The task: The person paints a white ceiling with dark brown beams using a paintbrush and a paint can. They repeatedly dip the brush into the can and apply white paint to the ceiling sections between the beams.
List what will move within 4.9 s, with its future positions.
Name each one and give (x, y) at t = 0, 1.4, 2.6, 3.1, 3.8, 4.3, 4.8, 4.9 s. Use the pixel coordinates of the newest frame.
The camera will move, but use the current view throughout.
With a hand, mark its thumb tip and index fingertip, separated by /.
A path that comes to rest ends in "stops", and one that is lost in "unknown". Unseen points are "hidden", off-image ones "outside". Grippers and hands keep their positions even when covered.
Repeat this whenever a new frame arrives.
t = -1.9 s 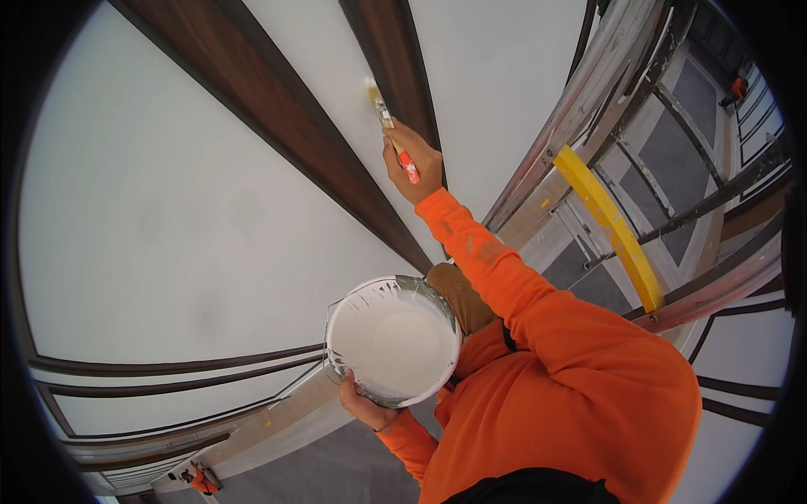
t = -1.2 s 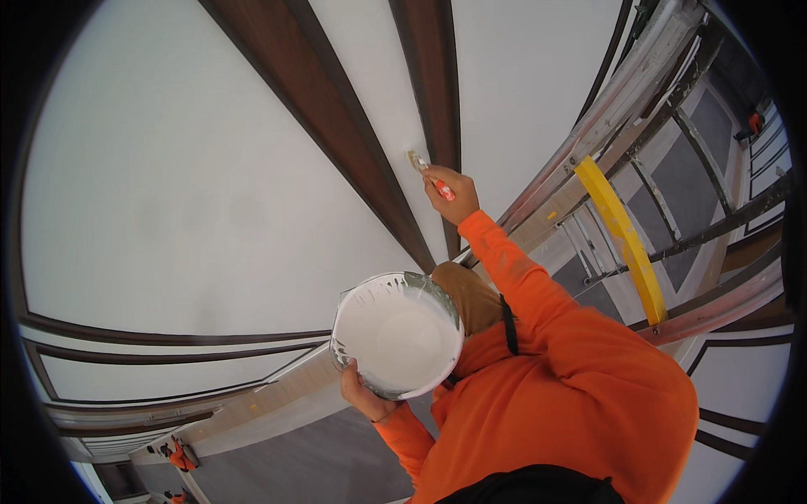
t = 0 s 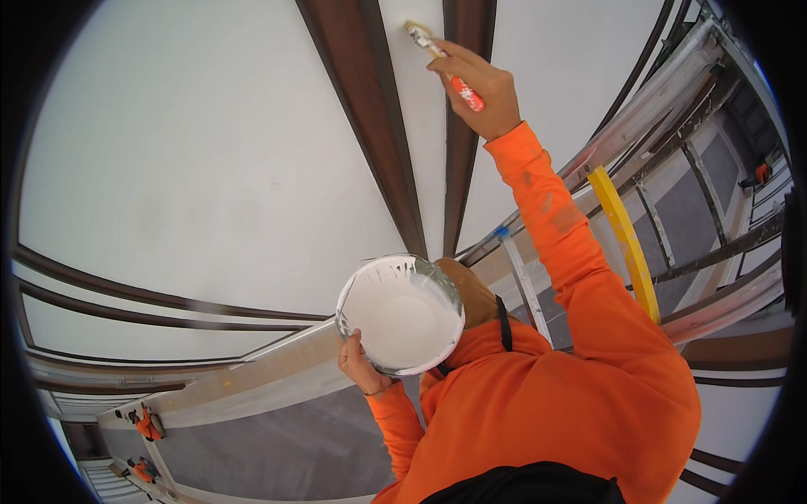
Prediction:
paintbrush with orange-tipped handle: (441, 62) (446, 147) (447, 126) (483, 175) (478, 279) (465, 283) (448, 294) (446, 298)
can of white paint: (400, 315) (401, 308) (391, 313) (398, 311) (421, 294) (431, 291) stops
left hand: (353, 333)/(363, 343) (352, 328)/(359, 345) (340, 337)/(349, 330) (345, 338)/(355, 326) (377, 305)/(379, 326) (382, 304)/(379, 329) stops
right hand: (446, 78)/(436, 68) (445, 156)/(442, 147) (445, 135)/(445, 126) (482, 177)/(482, 170) (482, 288)/(479, 275) (463, 294)/(465, 284) (446, 300)/(449, 293) (445, 301)/(448, 293)

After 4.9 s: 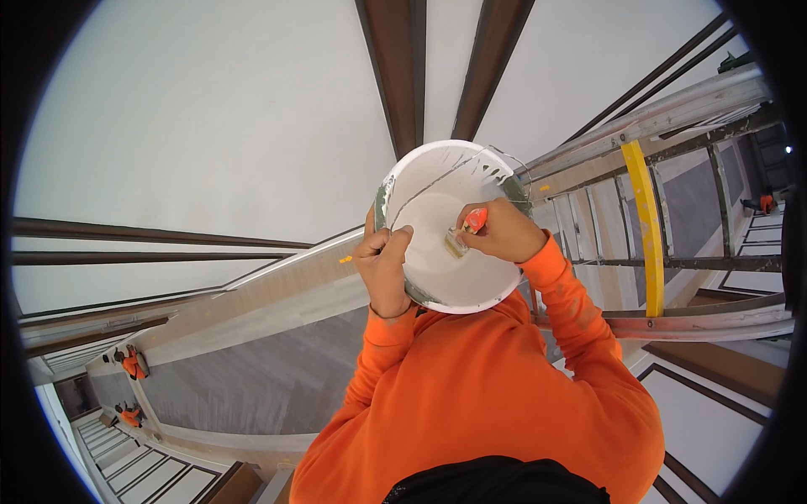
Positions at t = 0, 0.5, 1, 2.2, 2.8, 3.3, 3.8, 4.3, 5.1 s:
paintbrush with orange-tipped handle: (464, 233) (469, 229) (495, 186) (502, 208) (482, 202) (449, 137) (434, 109) (396, 113) (413, 97)
can of white paint: (451, 227) (440, 230) (433, 225) (425, 223) (426, 227) (404, 239) stops
left hand: (404, 232)/(398, 260) (396, 237)/(393, 261) (392, 237)/(393, 259) (389, 237)/(390, 259) (383, 242)/(388, 264) (374, 265)/(387, 279) (378, 267)/(388, 281) (378, 266)/(387, 282) (377, 258)/(385, 275)
right hand: (462, 236)/(466, 229) (469, 235)/(468, 227) (501, 193)/(500, 180) (517, 182)/(515, 194) (505, 200)/(501, 192) (454, 145)/(453, 139) (435, 121)/(432, 116) (400, 120)/(395, 115) (415, 109)/(412, 104)

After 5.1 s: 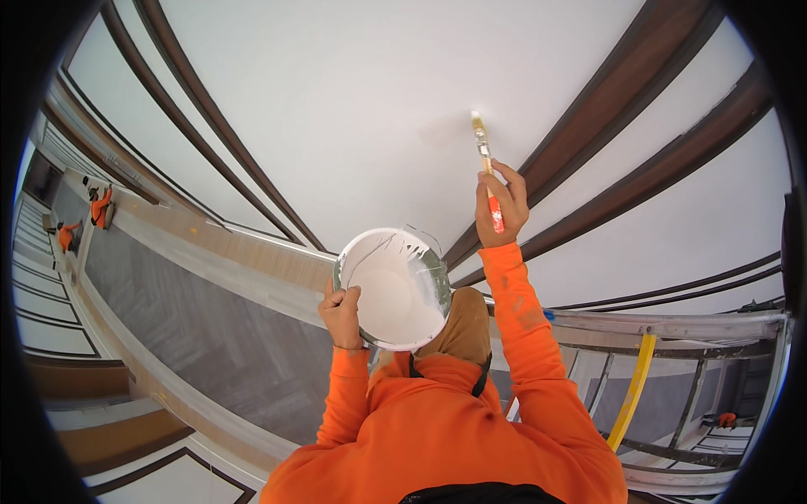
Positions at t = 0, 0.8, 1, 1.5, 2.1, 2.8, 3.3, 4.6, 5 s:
paintbrush with orange-tipped handle: (487, 168) (459, 180) (458, 179) (460, 172) (485, 121) (440, 138) (472, 174) (498, 254) (506, 263)
can of white paint: (392, 289) (389, 290) (391, 288) (392, 288) (391, 290) (394, 287) (393, 289) (440, 262) (457, 260)
left hand: (355, 289)/(351, 310) (353, 294)/(350, 312) (352, 293)/(351, 311) (355, 292)/(353, 311) (357, 295)/(353, 313) (358, 290)/(354, 307) (358, 291)/(353, 308) (390, 253)/(382, 275) (411, 253)/(394, 279)
right hand: (481, 180)/(481, 172) (459, 193)/(457, 187) (459, 191)/(456, 184) (463, 185)/(458, 177) (480, 133)/(477, 124) (442, 147)/(437, 138) (473, 181)/(470, 177) (501, 265)/(501, 253) (503, 262)/(510, 255)

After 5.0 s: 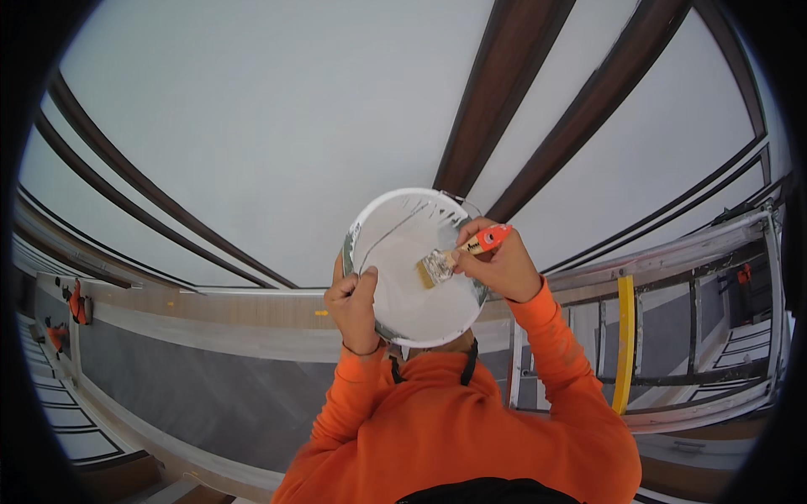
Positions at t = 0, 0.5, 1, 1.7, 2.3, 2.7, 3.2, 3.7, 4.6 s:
paintbrush with orange-tipped handle: (460, 256) (440, 270) (438, 273) (459, 250) (481, 276) (486, 271) (487, 265) (493, 250) (496, 234)
left hand: (371, 274)/(364, 301) (382, 272)/(371, 300) (378, 266)/(374, 293) (365, 290)/(373, 287) (358, 287)/(364, 277) (357, 289)/(353, 273) (364, 284)/(370, 301) (368, 278)/(376, 288) (361, 283)/(359, 264)
right hand: (457, 256)/(462, 248) (439, 274)/(443, 269) (438, 277)/(441, 271) (462, 257)/(458, 249) (484, 282)/(481, 275) (489, 278)/(489, 272) (493, 268)/(492, 260) (510, 234)/(510, 243) (522, 231)/(511, 226)

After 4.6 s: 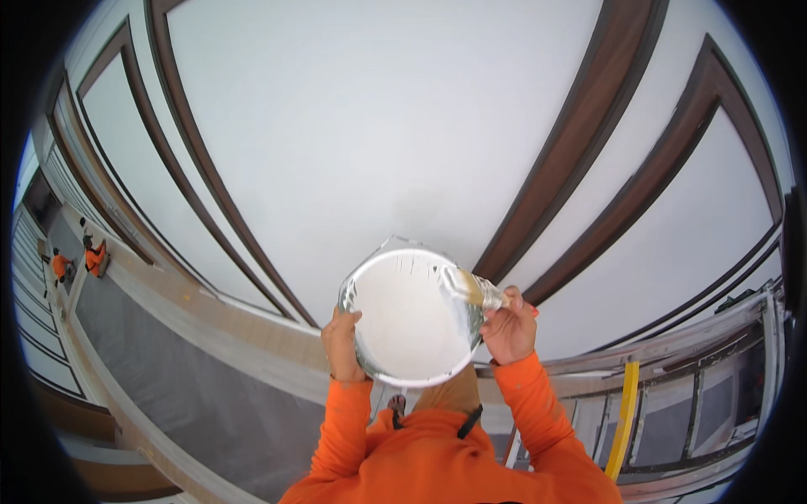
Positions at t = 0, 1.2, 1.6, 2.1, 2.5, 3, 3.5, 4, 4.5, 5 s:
paintbrush with orange-tipped handle: (492, 296) outside outside outside outside outside outside outside outside outside
left hand: (355, 314)/(359, 298) (370, 316)/(373, 332) (371, 320)/(377, 331) (371, 321)/(376, 332) (370, 320)/(375, 321) (368, 322)/(368, 338) (364, 318)/(367, 330) (364, 318)/(369, 326) (366, 325)/(368, 339) (365, 324)/(368, 336)
right hand: (518, 298)/(507, 291) (261, 1)/(254, 0) outside outside outside outside outside outside outside outside

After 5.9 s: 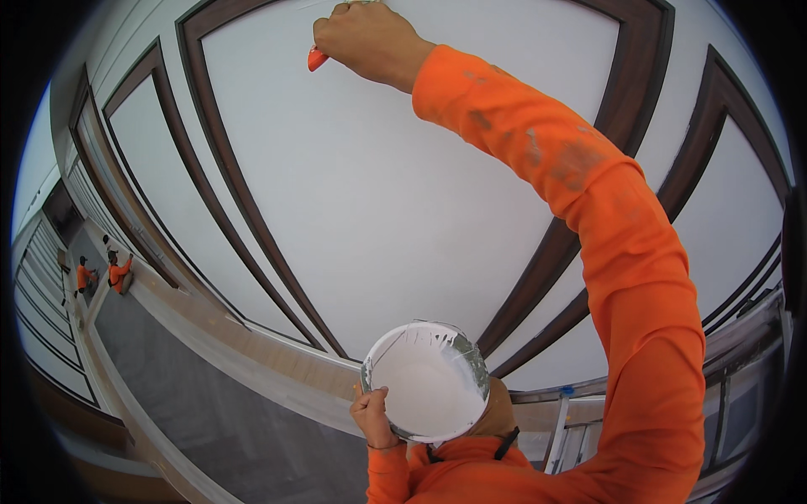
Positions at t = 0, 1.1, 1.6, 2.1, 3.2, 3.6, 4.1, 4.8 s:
paintbrush with orange-tipped handle: (342, 28) (346, 23) (347, 16) (366, 14) (377, 8) (378, 4) (388, 1) outside
right hand: (349, 40)/(343, 47) (356, 37)/(350, 45) (350, 35)/(348, 29) (370, 31)/(365, 27) (389, 22)/(383, 20) (391, 19)/(385, 16) (402, 17)/(394, 14) (398, 11)/(394, 18)

